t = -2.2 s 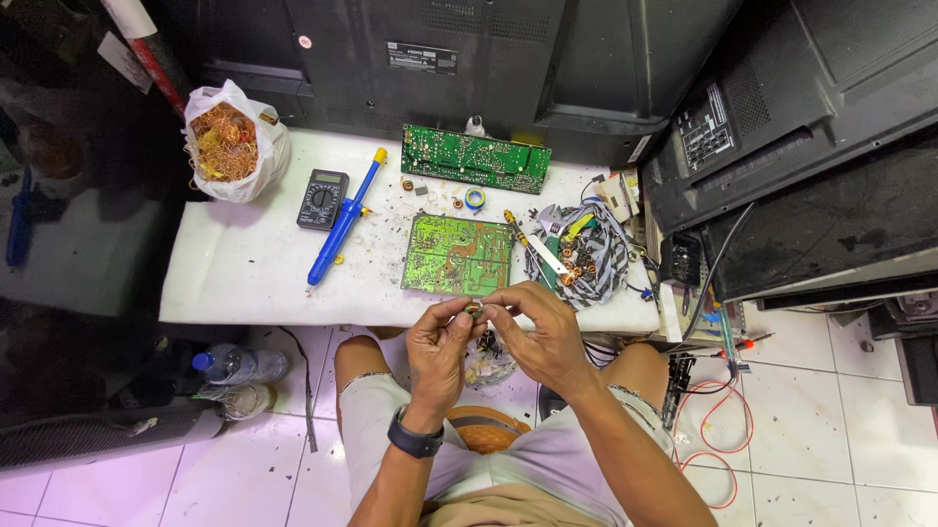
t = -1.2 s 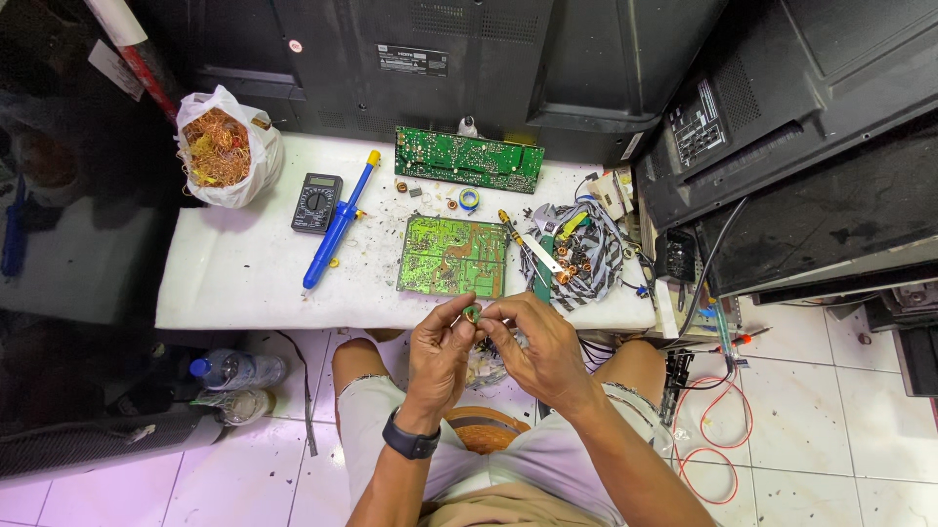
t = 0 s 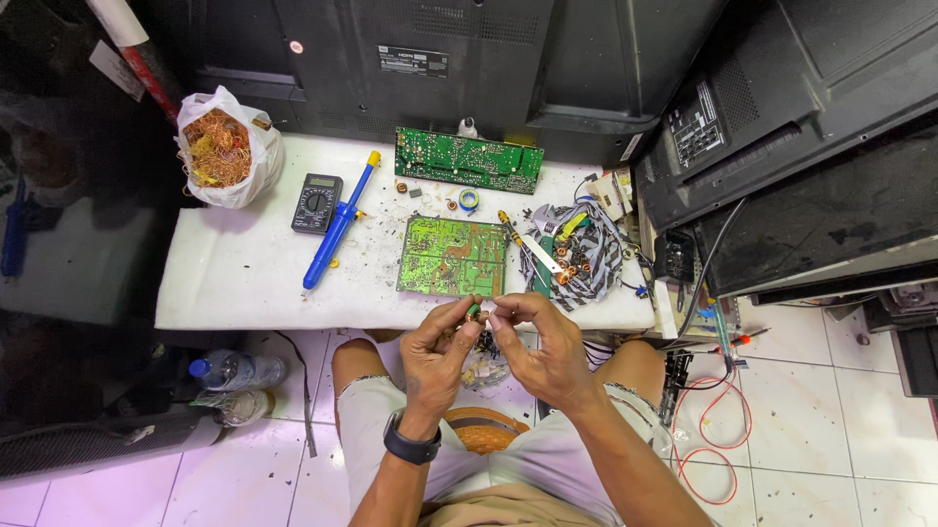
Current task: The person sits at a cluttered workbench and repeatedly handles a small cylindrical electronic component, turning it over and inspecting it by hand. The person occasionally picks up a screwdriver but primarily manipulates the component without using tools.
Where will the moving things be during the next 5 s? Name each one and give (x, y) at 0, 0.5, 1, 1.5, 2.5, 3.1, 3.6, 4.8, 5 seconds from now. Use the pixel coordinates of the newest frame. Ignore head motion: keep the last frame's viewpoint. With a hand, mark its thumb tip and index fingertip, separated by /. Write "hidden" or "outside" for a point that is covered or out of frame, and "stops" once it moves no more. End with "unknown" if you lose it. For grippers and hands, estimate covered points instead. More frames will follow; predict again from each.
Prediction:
small green ring core with copper winding: (476, 313) (482, 319) (494, 311) (502, 308) (477, 322) (486, 324) (487, 334) (471, 321) (476, 321)
left hand: (477, 325)/(469, 296) (480, 330)/(471, 303) (467, 326)/(459, 306) (490, 359)/(485, 334) (478, 329)/(478, 303) (483, 331)/(483, 311) (491, 341)/(484, 320) (470, 326)/(469, 309) (475, 327)/(474, 310)
right hand: (496, 319)/(497, 302) (493, 320)/(475, 301) (496, 315)/(494, 306) (505, 308)/(498, 302) (492, 338)/(494, 308) (494, 333)/(507, 321) (493, 327)/(486, 323) (488, 330)/(478, 323) (495, 322)/(487, 319)

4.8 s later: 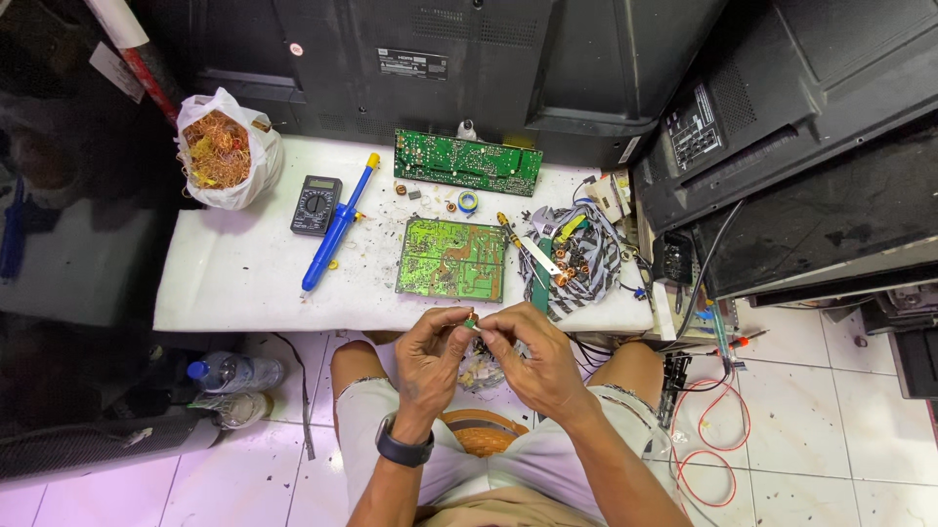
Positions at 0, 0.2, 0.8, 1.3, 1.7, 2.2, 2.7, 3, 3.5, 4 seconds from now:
small green ring core with copper winding: (471, 322) (475, 322) (481, 325) (473, 321) (482, 329) (485, 335) (512, 368) (515, 358) (534, 308) (534, 295)
left hand: (469, 327)/(468, 310) (474, 327)/(473, 311) (480, 330)/(479, 313) (477, 328)/(471, 310) (484, 335)/(481, 316) (492, 346)/(478, 328) (520, 380)/(509, 360) (520, 367)/(515, 349) (538, 316)/(534, 297) (532, 300)/(537, 290)
right hand: (487, 331)/(477, 324) (494, 323)/(486, 320) (486, 327)/(482, 311) (494, 325)/(491, 307) (509, 337)/(503, 347) (510, 348)/(517, 318) (524, 373)/(517, 377) (523, 357)/(517, 367) (547, 306)/(548, 295) (541, 301)/(540, 297)

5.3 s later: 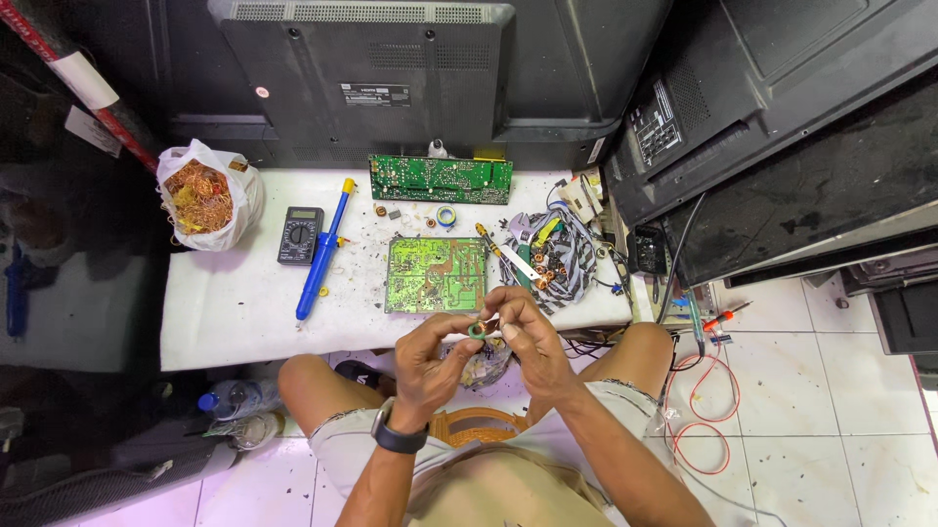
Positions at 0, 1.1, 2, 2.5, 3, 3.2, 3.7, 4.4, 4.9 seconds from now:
small green ring core with copper winding: (476, 331) (470, 310) (472, 307) (472, 313) (474, 312) (475, 312) (483, 320) (479, 314) (487, 311)
left hand: (479, 335)/(475, 322) (460, 310)/(473, 298) (466, 311)/(471, 293) (464, 318)/(471, 298) (468, 317)/(471, 297) (472, 318)/(473, 297) (485, 326)/(476, 302) (482, 323)/(473, 296) (487, 317)/(485, 295)
right hand: (508, 325)/(505, 331) (481, 318)/(480, 308) (493, 315)/(487, 297) (485, 322)/(486, 315) (481, 322)/(480, 313) (490, 312)/(487, 300) (493, 316)/(497, 296) (483, 315)/(488, 306) (507, 311)/(503, 316)

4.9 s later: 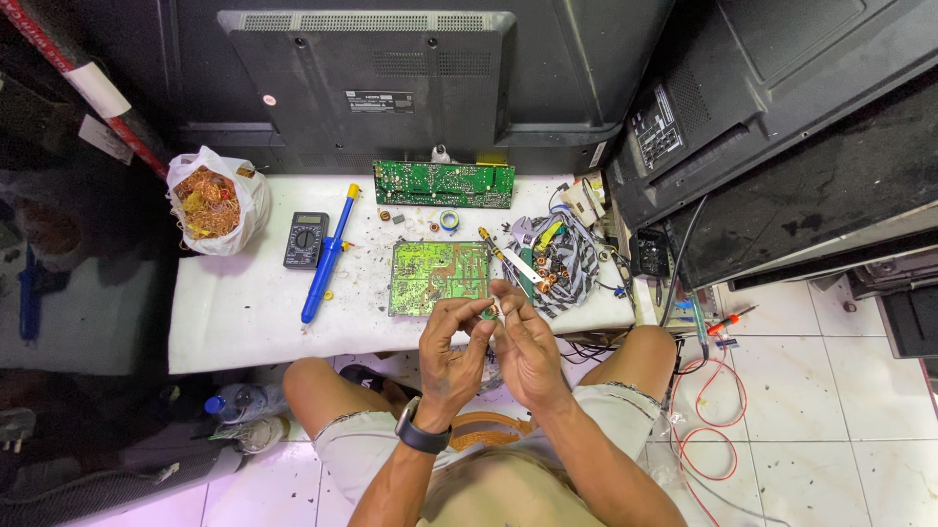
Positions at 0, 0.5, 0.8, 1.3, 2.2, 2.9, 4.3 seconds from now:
small green ring core with copper winding: (488, 312) (479, 314) (479, 316) (483, 311) (469, 317) (478, 313) (470, 307)
left hand: (488, 318)/(486, 297) (481, 320)/(475, 299) (480, 323)/(474, 301) (482, 316)/(482, 296) (475, 324)/(465, 304) (481, 319)/(474, 296) (472, 314)/(468, 293)
right hand: (508, 312)/(504, 317) (543, 335)/(555, 327) (498, 321)/(486, 315) (529, 320)/(527, 306) (487, 316)/(481, 313) (482, 322)/(494, 296) (491, 310)/(484, 315)

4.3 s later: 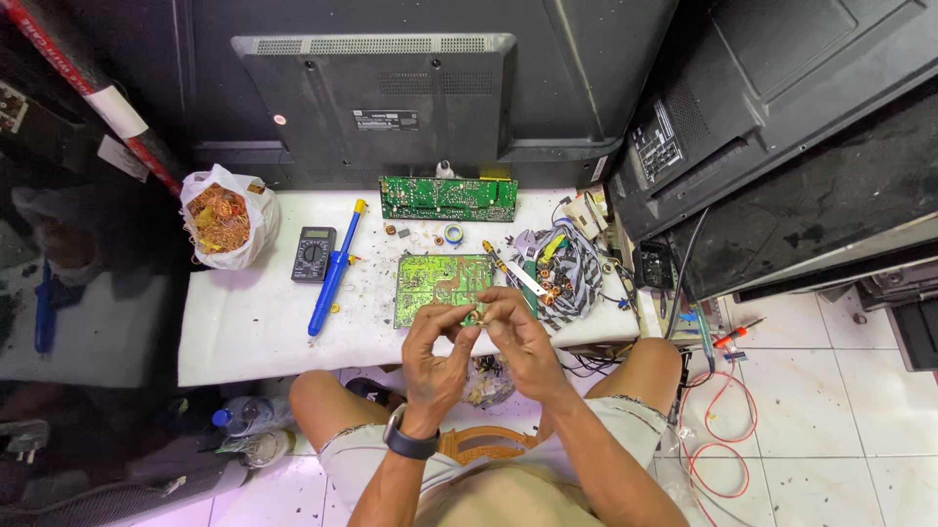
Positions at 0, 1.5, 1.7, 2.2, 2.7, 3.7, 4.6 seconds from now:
left hand: (474, 324)/(469, 303) (476, 330)/(479, 317) (483, 327)/(487, 316) (478, 330)/(483, 312) (461, 326)/(461, 310) (468, 326)/(462, 306) (475, 330)/(469, 311)
right hand: (493, 319)/(486, 325) (494, 325)/(493, 324) (492, 333)/(488, 340) (554, 340)/(552, 353) (520, 332)/(521, 286) (477, 324)/(472, 320) (483, 324)/(470, 307)

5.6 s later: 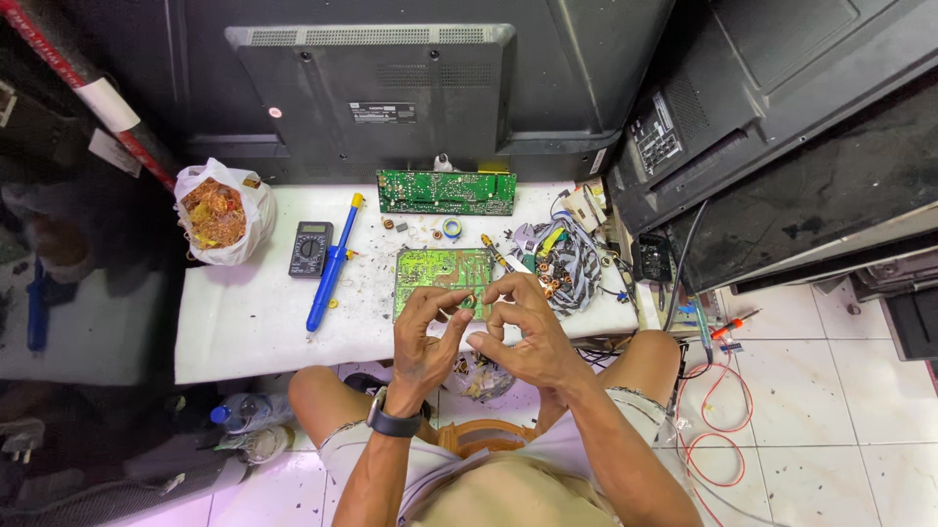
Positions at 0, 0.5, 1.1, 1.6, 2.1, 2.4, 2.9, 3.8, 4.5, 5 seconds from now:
small green ring core with copper winding: (467, 302) (445, 295) (434, 303) (454, 309) (466, 319) stops
left hand: (468, 309)/(468, 289) (445, 298)/(447, 279) (426, 307)/(443, 294) (454, 317)/(457, 295) (467, 323)/(467, 300) (478, 330)/(467, 304) (475, 326)/(473, 306) (469, 319)/(473, 294) (468, 319)/(479, 300) (473, 321)/(479, 301)
right hand: (470, 337)/(502, 343) (502, 359)/(522, 370) (559, 281)/(558, 309) (478, 330)/(477, 317) (475, 323)/(468, 321) (479, 325)/(479, 323) (478, 331)/(491, 307) (491, 311)/(487, 313) (482, 327)/(484, 326) (484, 331)/(481, 329)

